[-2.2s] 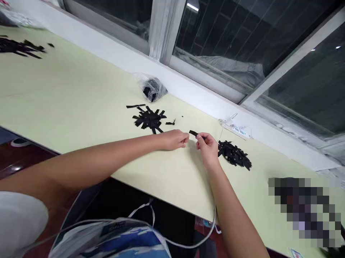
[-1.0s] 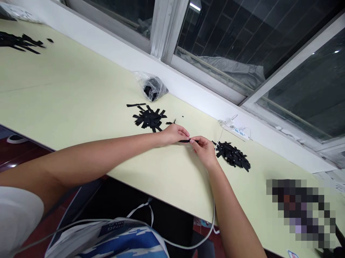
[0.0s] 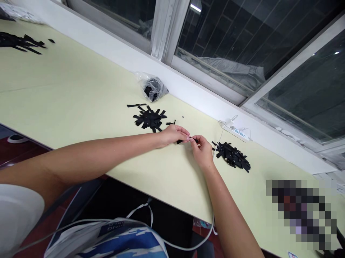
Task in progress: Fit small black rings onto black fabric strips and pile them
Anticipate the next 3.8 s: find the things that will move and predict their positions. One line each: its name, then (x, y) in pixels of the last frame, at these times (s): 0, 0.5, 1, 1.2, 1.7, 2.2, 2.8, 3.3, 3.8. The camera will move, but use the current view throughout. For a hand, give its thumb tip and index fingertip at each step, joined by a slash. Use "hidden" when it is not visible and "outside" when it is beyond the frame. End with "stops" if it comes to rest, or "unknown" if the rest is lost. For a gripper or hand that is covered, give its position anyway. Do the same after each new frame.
black fabric strip: (185, 140) (187, 141) (219, 140) (234, 148) hidden hidden hidden hidden hidden
black fabric strip: hidden hidden hidden hidden hidden (183, 129) (190, 141) (193, 139) (194, 141)
black fabric strip: hidden hidden hidden hidden hidden hidden (185, 137) (184, 126) (181, 134)
left hand: (189, 139)/(189, 135) (191, 140)/(190, 136) (189, 134)/(187, 131) (184, 132)/(185, 132) (161, 123)/(165, 122) (183, 125)/(187, 125) (186, 132)/(189, 130) (181, 125)/(187, 124) (180, 135)/(185, 135)
right hand: (191, 139)/(191, 139) (192, 139)/(191, 139) (223, 141)/(224, 141) (233, 149)/(233, 149) (237, 146)/(244, 145) (208, 136)/(209, 134) (192, 139)/(193, 139) (199, 137)/(198, 139) (195, 138)/(199, 142)

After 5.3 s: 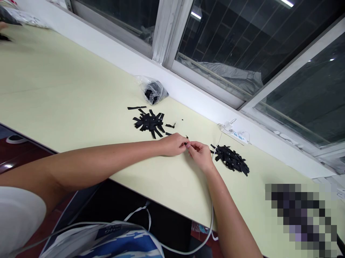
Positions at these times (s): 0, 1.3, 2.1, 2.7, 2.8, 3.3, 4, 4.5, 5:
left hand: (185, 147)/(186, 151) (186, 143)/(185, 149) (183, 135)/(187, 135) (187, 138)/(187, 138) (189, 140)/(189, 139) (191, 145)/(191, 144) (191, 143)/(190, 142) (191, 144)/(190, 144) (191, 144)/(190, 139)
right hand: (187, 145)/(186, 146) (188, 143)/(187, 144) (195, 144)/(194, 145) (193, 144)/(194, 146) (193, 143)/(195, 144) stops

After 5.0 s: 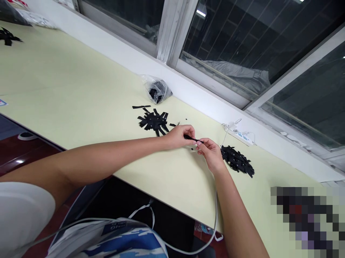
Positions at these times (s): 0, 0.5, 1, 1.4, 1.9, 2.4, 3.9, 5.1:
small black ring: (192, 149) (192, 149) (192, 149) (192, 149) (191, 148) (192, 149) (195, 143) (195, 142)
left hand: (196, 143)/(194, 139) (195, 141)/(196, 135) (194, 140)/(195, 133) (195, 141)/(195, 133) (192, 136)/(191, 129) (192, 136)/(191, 129) (194, 145)/(195, 140) (193, 145)/(195, 141)
right hand: (197, 143)/(198, 142) (198, 143)/(197, 141) (197, 143)/(196, 141) (196, 142)/(196, 140) (192, 149)/(189, 149) (193, 149)/(194, 151) (197, 143)/(200, 142) (195, 145)/(199, 142)

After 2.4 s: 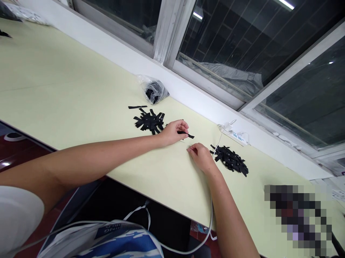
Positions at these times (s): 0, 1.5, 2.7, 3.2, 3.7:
black fabric strip: (187, 134) (187, 142) (187, 141) (188, 142) (191, 140)
left hand: (188, 137)/(187, 130) (190, 146)/(191, 141) (189, 145)/(191, 141) (191, 146)/(191, 143) (191, 142)/(192, 137)
right hand: (189, 149)/(190, 152) (193, 143)/(196, 143) (191, 146)/(194, 143) (191, 145)/(193, 143) (195, 142)/(198, 141)

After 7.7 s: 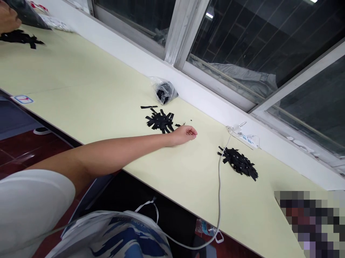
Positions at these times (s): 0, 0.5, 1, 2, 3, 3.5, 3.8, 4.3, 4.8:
black fabric strip: (191, 133) (189, 135) (186, 136) (196, 139) (197, 138) (197, 138) (196, 139) stops
left hand: (197, 137)/(197, 136) (191, 135)/(194, 135) (186, 138)/(186, 138) (196, 138)/(195, 141) (196, 139)/(197, 140) (196, 138)/(198, 140) (196, 140)/(199, 141) (197, 139)/(201, 141) (193, 142)/(198, 146)

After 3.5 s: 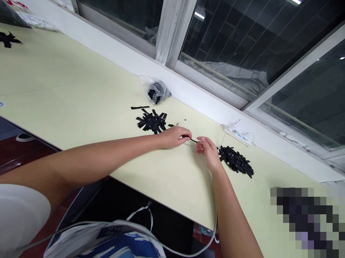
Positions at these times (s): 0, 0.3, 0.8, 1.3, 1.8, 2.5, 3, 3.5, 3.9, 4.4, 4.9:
black fabric strip: (190, 138) (189, 139) (189, 139) (190, 142) (189, 144) (190, 140) (193, 141) (197, 140) (197, 140) (195, 141) (190, 139)
left hand: (189, 139)/(192, 141) (189, 140)/(192, 142) (190, 140)/(194, 142) (186, 143)/(192, 147) (186, 142)/(193, 146) (185, 134)/(187, 136) (188, 139)/(192, 139) (184, 136)/(194, 134) (190, 137)/(193, 138) (191, 143)/(191, 143) (190, 142)/(190, 139)
right hand: (201, 138)/(198, 139) (193, 141)/(190, 144) (194, 141)/(193, 144) (190, 142)/(188, 143) (189, 143)/(187, 142) (194, 140)/(194, 143) (191, 143)/(193, 142) (196, 141)/(198, 142) (196, 141)/(197, 142) (193, 142)/(194, 142) (192, 142)/(193, 142)

